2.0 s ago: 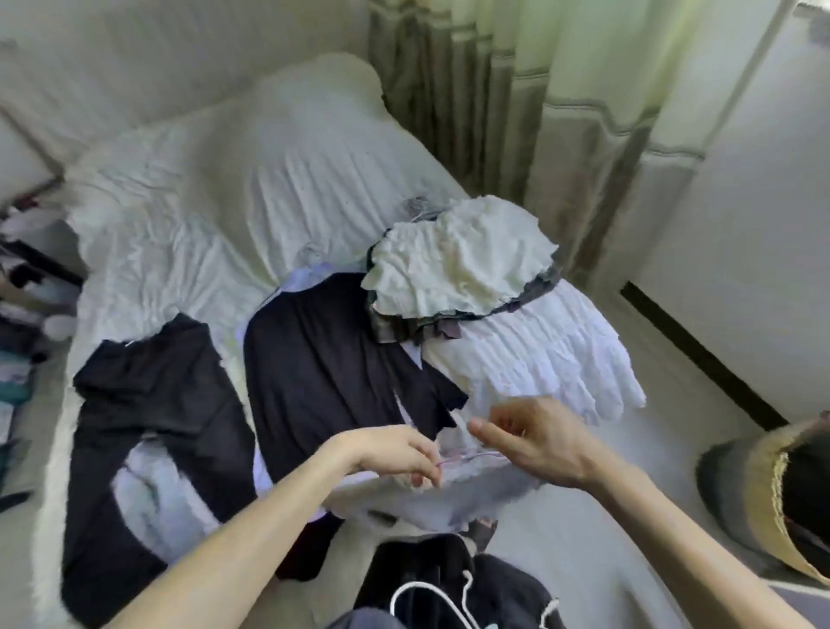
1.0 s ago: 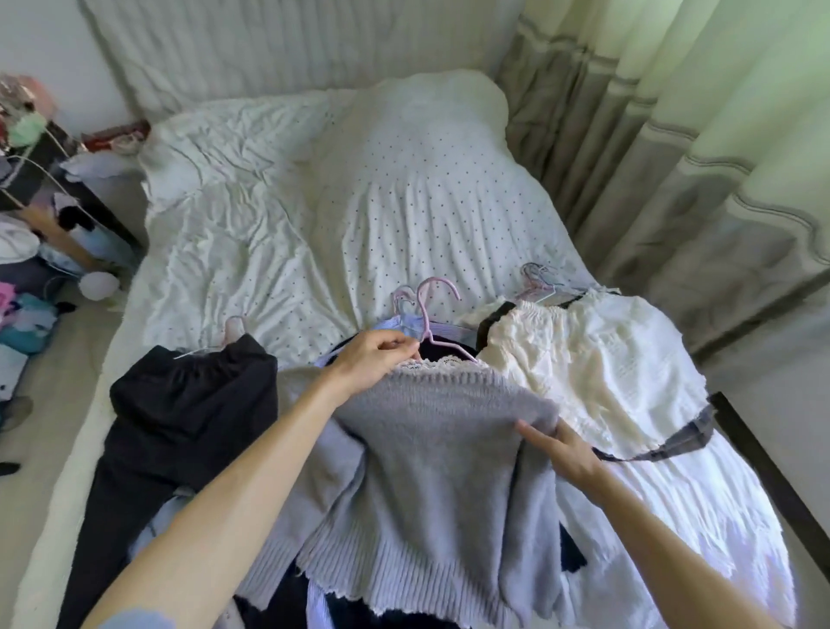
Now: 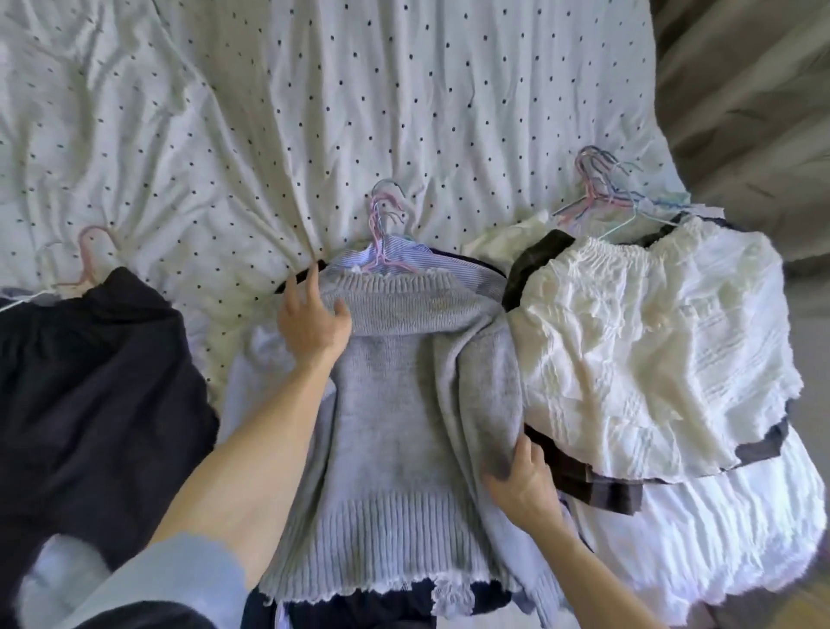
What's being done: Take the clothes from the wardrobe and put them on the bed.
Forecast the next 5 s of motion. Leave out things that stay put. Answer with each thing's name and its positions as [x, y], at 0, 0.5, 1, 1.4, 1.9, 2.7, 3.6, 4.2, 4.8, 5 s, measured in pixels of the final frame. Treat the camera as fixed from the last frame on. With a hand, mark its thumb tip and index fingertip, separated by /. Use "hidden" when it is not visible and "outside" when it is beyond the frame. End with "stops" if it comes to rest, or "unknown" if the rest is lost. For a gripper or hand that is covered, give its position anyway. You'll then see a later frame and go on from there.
grey knit sweater on pink hanger: [396, 425] [388, 456] [441, 535] [506, 517] stops
left hand: [340, 302]/[313, 270] [273, 547]/[258, 528] [459, 626]/[443, 588] outside unknown
right hand: [483, 474]/[516, 444] [526, 528]/[542, 495] outside outside unknown

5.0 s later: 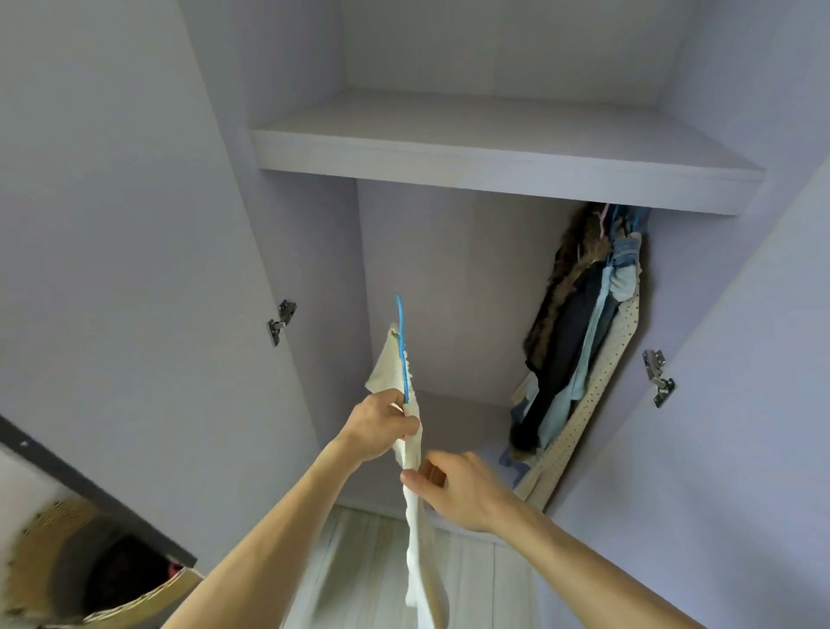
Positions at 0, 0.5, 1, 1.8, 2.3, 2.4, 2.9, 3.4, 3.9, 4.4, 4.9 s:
cream long-sleeve top on blue hanger: [412, 473] [280, 572] outside outside hidden hidden hidden hidden hidden hidden hidden
left hand: [413, 429]/[404, 422] [192, 587]/[186, 579] outside unknown
right hand: [405, 469]/[433, 486] [297, 480]/[315, 477] outside unknown

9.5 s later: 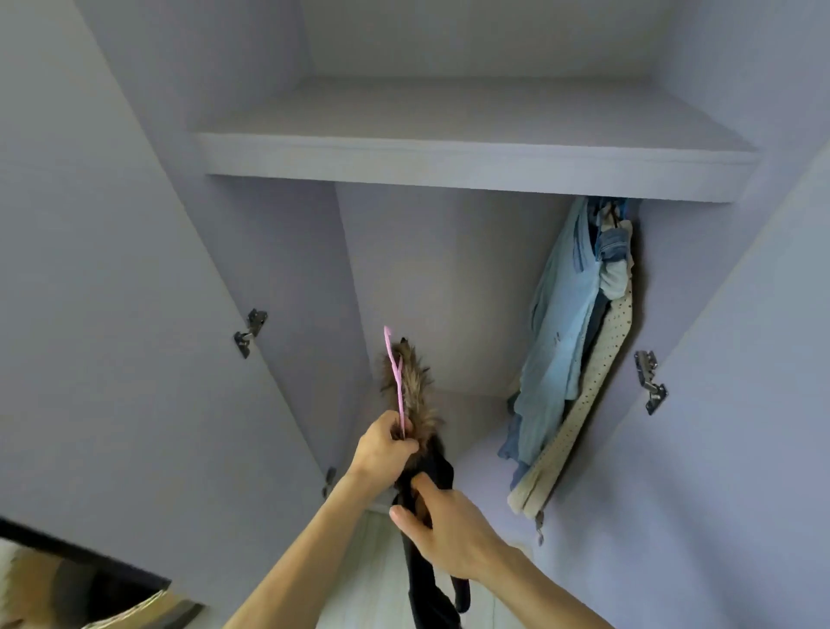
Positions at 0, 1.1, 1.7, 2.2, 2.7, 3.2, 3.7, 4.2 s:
black fur-collared top on pink hanger: [425, 525] outside hidden hidden hidden hidden hidden hidden
left hand: [414, 447]/[410, 440] outside unknown

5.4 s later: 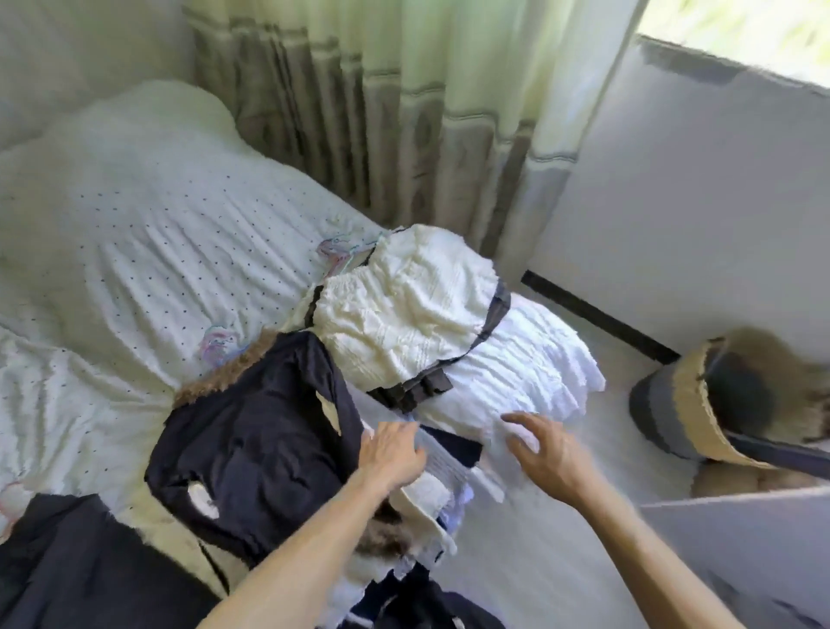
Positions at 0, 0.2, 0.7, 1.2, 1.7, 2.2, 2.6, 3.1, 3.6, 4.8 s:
left hand: [419, 443]/[416, 418] [567, 408]/[573, 377] outside unknown
right hand: [509, 434]/[499, 418] [718, 457]/[709, 432] outside unknown

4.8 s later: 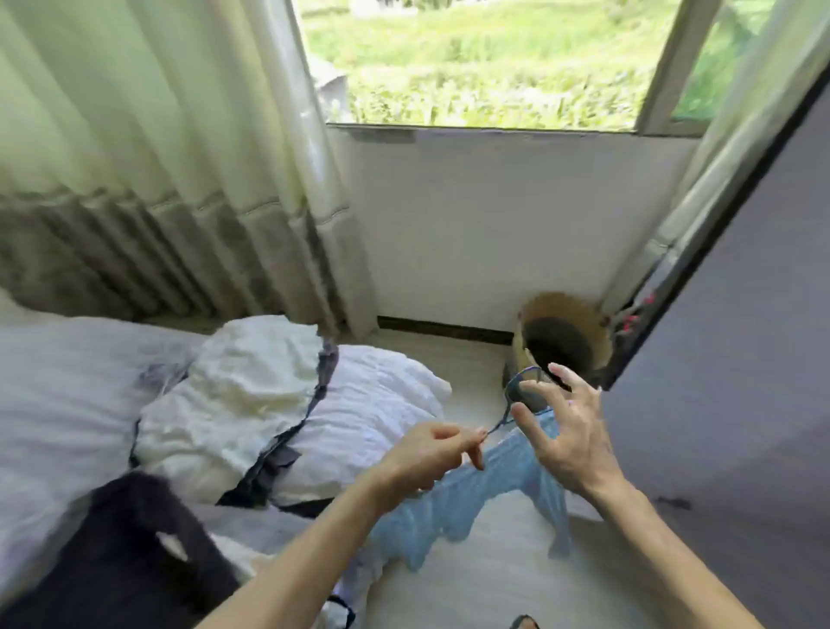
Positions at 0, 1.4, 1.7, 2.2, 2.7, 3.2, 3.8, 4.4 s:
light blue knit sweater on blue hanger: [473, 493] outside outside outside [65, 625] outside outside [92, 616]
left hand: [486, 430]/[477, 468] outside outside outside [0, 581]/[7, 585] outside outside [342, 449]/[334, 412]
right hand: [516, 404]/[519, 395] [198, 556]/[204, 548] [119, 519]/[132, 521] [103, 531]/[116, 529] [144, 562]/[157, 527] [154, 574]/[157, 522] [217, 601]/[217, 567] [415, 424]/[410, 404]

